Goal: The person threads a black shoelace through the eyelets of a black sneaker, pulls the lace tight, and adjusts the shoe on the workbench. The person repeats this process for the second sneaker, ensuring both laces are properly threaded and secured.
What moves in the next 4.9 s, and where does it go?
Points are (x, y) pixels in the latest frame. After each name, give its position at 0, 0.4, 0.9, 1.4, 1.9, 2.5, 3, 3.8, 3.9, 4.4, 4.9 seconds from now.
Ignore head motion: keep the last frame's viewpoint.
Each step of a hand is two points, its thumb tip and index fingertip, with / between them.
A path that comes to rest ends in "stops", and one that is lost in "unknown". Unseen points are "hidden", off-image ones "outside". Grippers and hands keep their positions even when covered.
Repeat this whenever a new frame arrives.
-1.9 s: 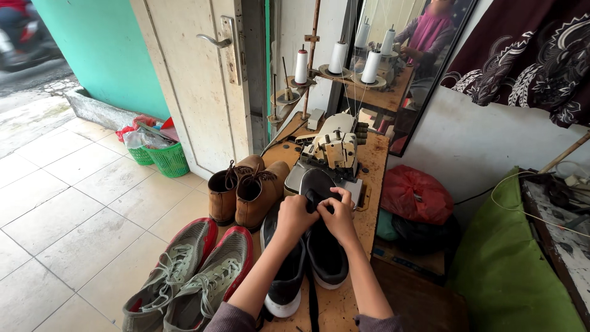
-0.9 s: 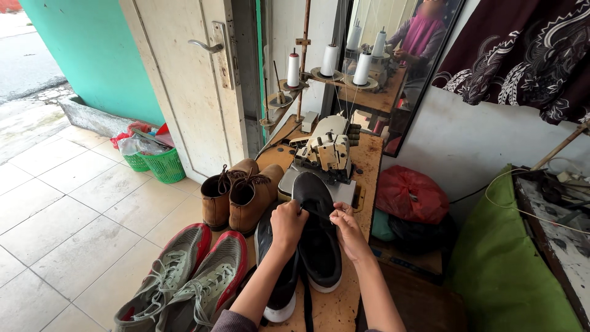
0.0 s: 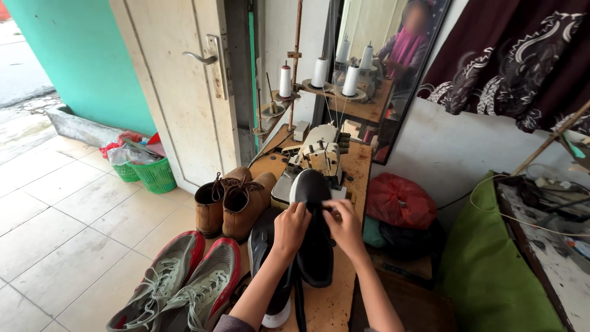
black sneaker with white sole: (313, 231) (319, 227) (312, 221) (312, 228) (310, 226) (316, 248) (315, 242) stops
black shoelace: (316, 208) (321, 209) (321, 214) (304, 301) (321, 247) (328, 222) (413, 219) (393, 256) (399, 261) (401, 265) (407, 251)
left hand: (307, 212)/(301, 214) (313, 212)/(312, 212) (303, 203)/(296, 205) (306, 238)/(295, 228) (337, 286)/(331, 282) (305, 232)/(308, 206) (311, 226)/(306, 194) (482, 284)/(464, 277) (490, 291)/(474, 290) (518, 295)/(509, 293) outside
right hand: (325, 214)/(324, 207) (323, 205)/(332, 204) (325, 212)/(327, 204) (325, 243)/(326, 235) (325, 228)/(312, 235) (348, 223)/(337, 229) (509, 217)/(505, 237) (511, 286)/(504, 302) (530, 306)/(518, 321) (535, 316)/(517, 310) (504, 249)/(506, 235)

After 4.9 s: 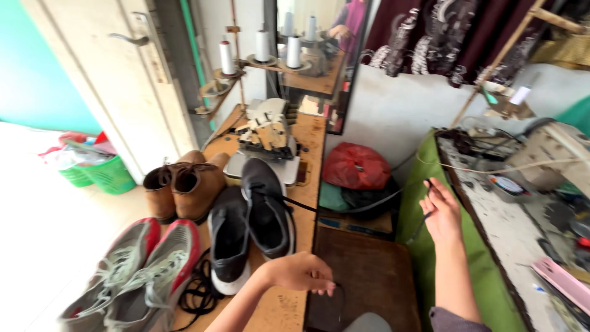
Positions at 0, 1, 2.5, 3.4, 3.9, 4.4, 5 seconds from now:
black sneaker with white sole: (267, 208) (266, 215) (266, 210) (266, 216) stops
black shoelace: (355, 209) (282, 219) (304, 206) (263, 204) (261, 200) (262, 204) (254, 199)
left hand: (330, 288)/(325, 292) (253, 200)/(256, 190) (284, 224)/(264, 203) (241, 191)/(241, 188) (255, 191)/(250, 190) (264, 180)/(253, 195) (248, 203)/(240, 201)
right hand: (431, 193)/(432, 181) (287, 247)/(294, 244) (327, 212)/(322, 218) (265, 203)/(271, 203) (259, 205)/(266, 199) (258, 207)/(267, 202) (256, 204)/(262, 194)

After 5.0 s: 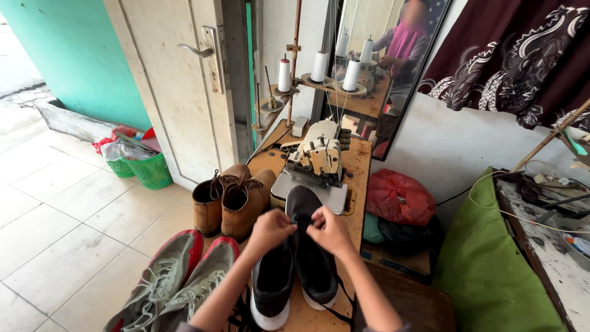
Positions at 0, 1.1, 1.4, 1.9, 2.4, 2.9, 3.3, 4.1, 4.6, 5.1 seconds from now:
black sneaker with white sole: (313, 247) (314, 244) (313, 245) (313, 242) (312, 241) (312, 244) (313, 244) (314, 252) (316, 251) (326, 245)
black shoelace: (303, 222) (305, 222) (297, 219) (311, 211) (309, 221) (309, 215) (311, 217) (310, 217) (313, 215) (321, 218)
left hand: (295, 224)/(287, 221) (305, 225)/(290, 223) (305, 222)/(290, 218) (306, 225)/(290, 223) (301, 213)/(296, 198) (310, 193)/(306, 208) (311, 197)/(307, 200) (307, 215)/(302, 212) (301, 197)/(309, 202) (326, 206)/(314, 210)
right hand: (306, 228)/(313, 219) (291, 201)/(304, 198) (294, 212)/(301, 212) (316, 177)/(314, 179) (311, 233)/(319, 219) (308, 222)/(313, 225) (312, 225)/(316, 229) (336, 222)/(326, 230) (321, 220)/(328, 222) (319, 221)/(325, 226)

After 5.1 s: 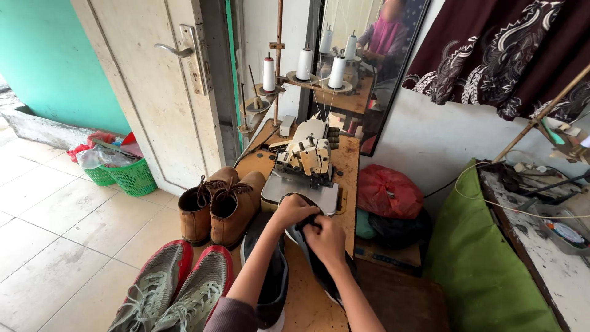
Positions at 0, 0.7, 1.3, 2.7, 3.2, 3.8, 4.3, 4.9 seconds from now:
black sneaker with white sole: (318, 249) (314, 246) (314, 256) (298, 239) (299, 241) (299, 235) stops
black shoelace: (312, 221) (316, 223) (306, 236) (381, 247) (381, 246) (419, 258) (375, 246) (331, 245)
left hand: (316, 209)/(303, 213) (309, 210)/(308, 214) (296, 210)/(300, 209) (284, 194)/(263, 197) (286, 195)/(262, 191) (407, 244)/(391, 246) (336, 230)/(321, 231) (264, 272)/(257, 273)
right hand: (309, 225)/(316, 230) (329, 228)/(337, 235) (305, 242)/(313, 253) (445, 264)/(446, 280) (430, 260)/(425, 271) (441, 269)/(438, 280) (436, 265)/(427, 263) (433, 234)/(423, 227)

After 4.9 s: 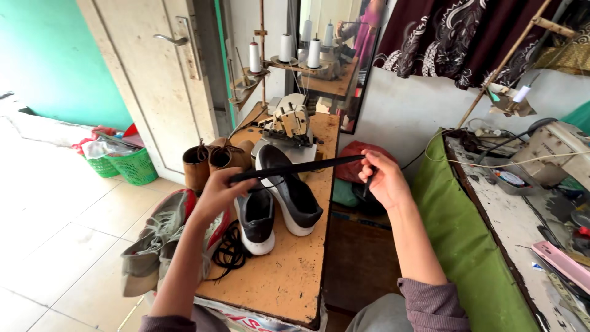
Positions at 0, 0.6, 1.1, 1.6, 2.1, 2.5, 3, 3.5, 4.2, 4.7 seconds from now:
black sneaker with white sole: (289, 190) (289, 190) (289, 190) (289, 190) (289, 190) (289, 190) (289, 190) (289, 190) (282, 190) (275, 182)
black shoelace: (300, 167) (258, 104) (279, 76) (283, 50) (278, 34) (278, 22) (264, 66) (286, 160) (289, 155) (289, 156)
left hand: (252, 184)/(248, 188) (209, 99)/(214, 109) (273, 16)/(281, 30) (267, 6)/(270, 13) outside outside outside/(245, 15) (263, 170)/(259, 176) (279, 178)/(261, 172) (270, 173)/(256, 168)
right hand: (372, 156)/(366, 153) (322, 105)/(315, 101) (284, 127)/(284, 132) (291, 17)/(288, 34) outside outside (292, 51)/(296, 69) (272, 150)/(276, 150) (273, 169)/(277, 166) (270, 153)/(274, 153)

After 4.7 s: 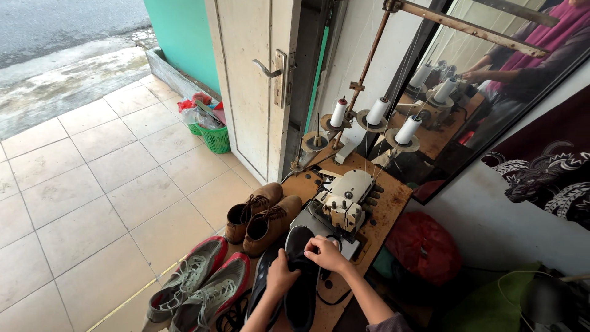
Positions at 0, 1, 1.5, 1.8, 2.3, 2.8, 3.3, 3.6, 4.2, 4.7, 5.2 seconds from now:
black sneaker with white sole: (301, 277) (299, 270) (297, 273) (299, 271) (307, 260) (308, 258) (303, 257) (306, 257) stops
black shoelace: (324, 267) (313, 255) (312, 258) (315, 253) (317, 246) (319, 245) (320, 247) (323, 253) (315, 261) (322, 277) (326, 280)
left hand: (298, 272)/(286, 259) (298, 235)/(299, 237) (292, 237)/(287, 253) (305, 242)/(299, 243) (294, 237)/(296, 233) (293, 225)/(293, 222) (302, 220)/(296, 212) (302, 219)/(300, 210) stops
right hand: (306, 254)/(310, 254) (299, 265)/(308, 276) (301, 264)/(309, 275) (295, 261)/(302, 261) (299, 258)/(302, 261) (297, 257)/(302, 259) (298, 250)/(302, 252) (307, 259)/(306, 262) (303, 260)/(304, 269) (308, 287)/(312, 295) (312, 294)/(315, 296)

